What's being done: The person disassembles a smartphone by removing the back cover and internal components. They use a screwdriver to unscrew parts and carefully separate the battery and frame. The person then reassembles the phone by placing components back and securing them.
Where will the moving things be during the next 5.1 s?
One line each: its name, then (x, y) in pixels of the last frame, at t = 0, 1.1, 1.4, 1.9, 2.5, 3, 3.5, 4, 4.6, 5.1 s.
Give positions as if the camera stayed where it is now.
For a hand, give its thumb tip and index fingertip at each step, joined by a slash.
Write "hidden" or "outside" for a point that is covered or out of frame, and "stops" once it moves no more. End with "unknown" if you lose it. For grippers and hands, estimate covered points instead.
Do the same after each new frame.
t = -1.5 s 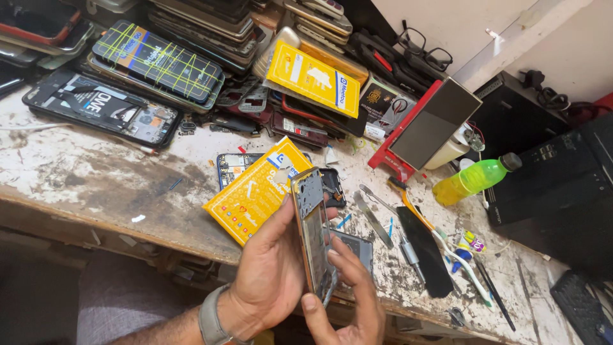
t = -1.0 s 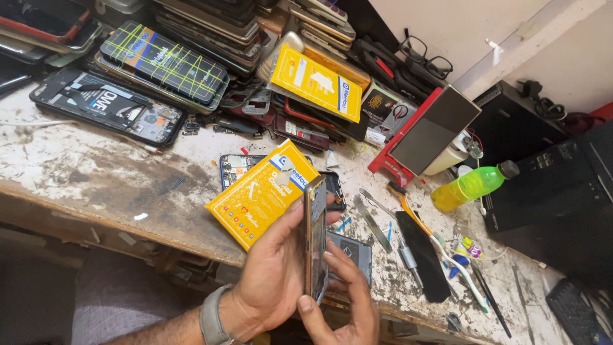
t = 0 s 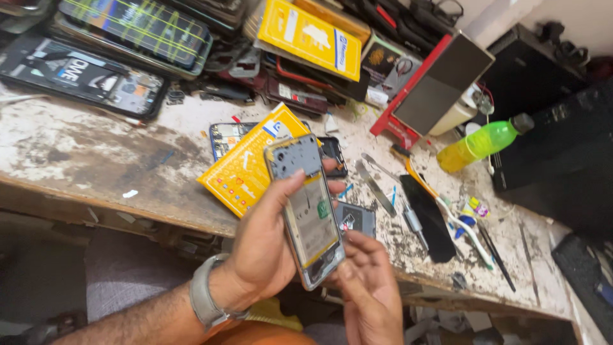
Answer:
opened smartphone with exposed battery: (305, 211) (285, 220) (294, 252) (293, 276) (298, 291) (301, 300) (299, 301) (314, 283) (323, 272) (316, 269)
left hand: (293, 174)/(331, 167) (273, 189)/(313, 162) (283, 223)/(325, 196) (283, 259)/(319, 223) (293, 288)/(325, 227) (301, 295)/(329, 239) (285, 241)/(316, 244) (291, 251)/(313, 258) (298, 260)/(320, 257) (293, 254)/(310, 249)
right hand: (342, 265)/(349, 230) (341, 259)/(320, 261) (334, 261)/(324, 263) (330, 260)/(323, 262) (344, 257)/(327, 251) (354, 259)/(334, 259) (348, 256)/(333, 258) (373, 243)/(356, 243) (383, 232)/(371, 227) (328, 238)/(349, 203)

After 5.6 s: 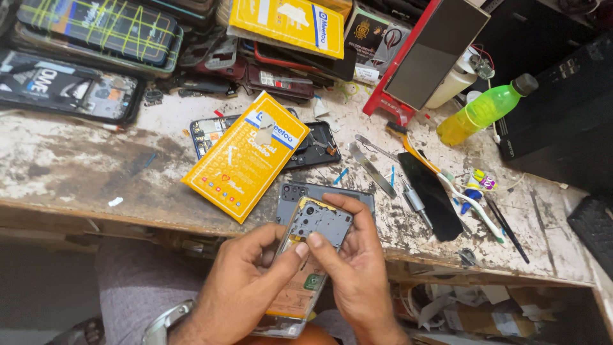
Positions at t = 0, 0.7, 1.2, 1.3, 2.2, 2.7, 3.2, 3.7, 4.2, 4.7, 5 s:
opened smartphone with exposed battery: (304, 268) (315, 257) (329, 244) (326, 242) (321, 233) (290, 281) (278, 295) (261, 270) (266, 234) (298, 247) (298, 248)
left hand: (297, 254)/(302, 247) (281, 248)/(308, 250) (278, 270)/(294, 262) (275, 267)/(286, 255) (268, 277)/(279, 251) (277, 228)/(282, 232) (260, 239)/(264, 242) (216, 209)/(226, 212) (197, 185)/(220, 175) (267, 253)/(262, 233) (272, 261)/(264, 240)
right hand: (314, 238)/(328, 200) (352, 227)/(352, 201) (372, 213)/(369, 190) (370, 215)/(369, 190) (395, 198)/(381, 194) (330, 233)/(319, 235) (315, 242)/(304, 242) (295, 285)/(296, 297) (318, 277)/(314, 269) (348, 271)/(353, 249) (341, 266)/(339, 250)

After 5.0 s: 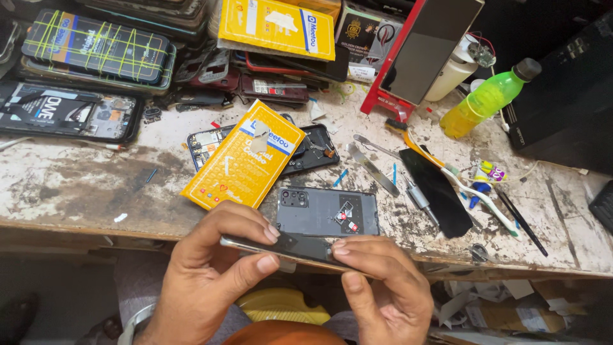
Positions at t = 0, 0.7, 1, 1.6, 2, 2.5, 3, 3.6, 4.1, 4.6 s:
opened smartphone with exposed battery: (299, 253) (291, 249) (291, 249) (303, 278) (291, 268) (279, 262) (283, 266) (285, 260) (290, 263) (292, 265)
SIM card tray: (346, 211) (346, 211) (346, 211) (346, 211) (346, 211) hidden hidden (376, 198) (355, 224) (351, 225)
left hand: (273, 266)/(265, 246) (273, 257)/(268, 239) (274, 259)/(275, 237) (250, 270)/(267, 254) (261, 266)/(269, 237) (253, 234)/(272, 220) (261, 232)/(282, 228) (269, 228)/(288, 225) (272, 232)/(291, 229) (272, 234)/(294, 229)
right hand: (343, 270)/(341, 254) (315, 261)/(318, 247) (313, 261)/(312, 244) (324, 290)/(323, 276) (331, 270)/(323, 259) (352, 235)/(345, 214) (341, 228)/(336, 214) (385, 209)/(391, 193) (375, 235)/(379, 217) (372, 236)/(375, 219)

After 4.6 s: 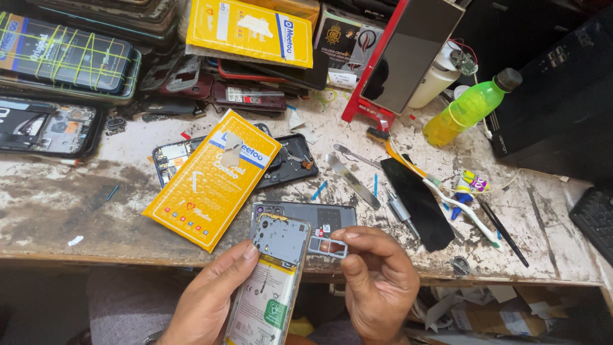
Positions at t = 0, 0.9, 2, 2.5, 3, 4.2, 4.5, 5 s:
opened smartphone with exposed battery: (268, 286) (256, 281) (278, 286) (274, 254) (278, 236) stops
SIM card tray: (328, 247) (359, 230) (346, 214) stops
silver precision screwdriver: (399, 209) (399, 209) (399, 209) (405, 210) (404, 220) (349, 248) (349, 246) (341, 252)
left hand: (247, 254)/(272, 247) (231, 249)/(253, 235) (259, 274)/(266, 237) (267, 261)/(260, 206) (275, 244)/(276, 202) (284, 245)/(296, 226) (288, 244)/(294, 234) (288, 246)/(289, 239)
right hand: (349, 260)/(352, 241) (361, 239)/(367, 223) (321, 245)/(315, 249) (402, 215)/(416, 208) (404, 233)/(413, 219) (357, 250)/(358, 236) (355, 249)/(357, 235) (344, 259)/(350, 244)

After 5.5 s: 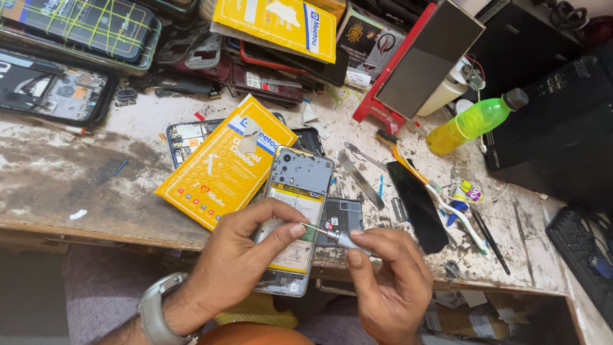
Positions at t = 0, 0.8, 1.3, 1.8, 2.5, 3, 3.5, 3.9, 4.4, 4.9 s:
silver precision screwdriver: (348, 241) (349, 239) (346, 239) (372, 220) (359, 213) (361, 218) (362, 219) (364, 213) (350, 199) (392, 229)
left hand: (299, 231)/(302, 225) (300, 230)/(303, 224) (298, 231)/(301, 225) (299, 239)/(307, 209) (297, 243)/(307, 210) (296, 244)/(307, 212) (298, 239)/(306, 209) stops
right hand: (352, 249)/(359, 235) (356, 246)/(365, 233) (353, 249)/(361, 237) (375, 230)/(383, 220) (361, 233)/(357, 213) (360, 230)/(356, 195) (362, 218)/(355, 184) (352, 212)/(345, 179) (348, 205)/(345, 177) (387, 229)/(397, 217)

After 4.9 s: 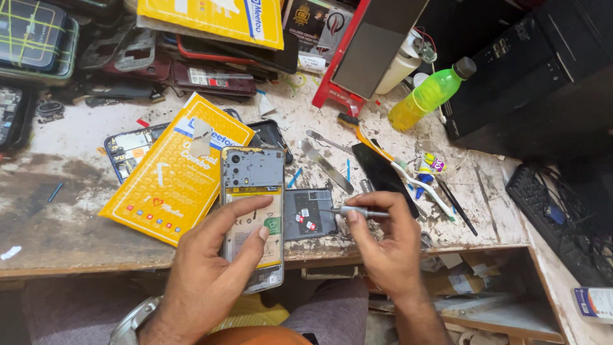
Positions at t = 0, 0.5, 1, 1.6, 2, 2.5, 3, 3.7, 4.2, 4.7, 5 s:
opened smartphone with exposed battery: (253, 218) (253, 220) (250, 224) (250, 220) (251, 221) (251, 224) (254, 225) (252, 227) (249, 229) (239, 219) hidden
silver precision screwdriver: (356, 212) (351, 208) (329, 225) (321, 226) (320, 227) (323, 221) (268, 202) (242, 190) hidden hidden hidden
left hand: (262, 236)/(264, 202) (260, 237)/(264, 208) (264, 233)/(268, 212) (259, 228)/(263, 221) (260, 230)/(263, 223) (260, 232)/(264, 225) (260, 237)/(263, 228) (258, 238)/(262, 229) (256, 235)/(261, 227) (253, 235)/(260, 225) (249, 222)/(256, 217)
right hand: (353, 213)/(361, 199) (349, 211)/(359, 199) (332, 233)/(351, 217) (325, 236)/(341, 221) (324, 238)/(340, 225) (323, 233)/(341, 218) (276, 215)/(282, 202) (255, 213)/(235, 175) (256, 207)/(230, 167) (259, 232)/(232, 200) (264, 256)/(245, 241)

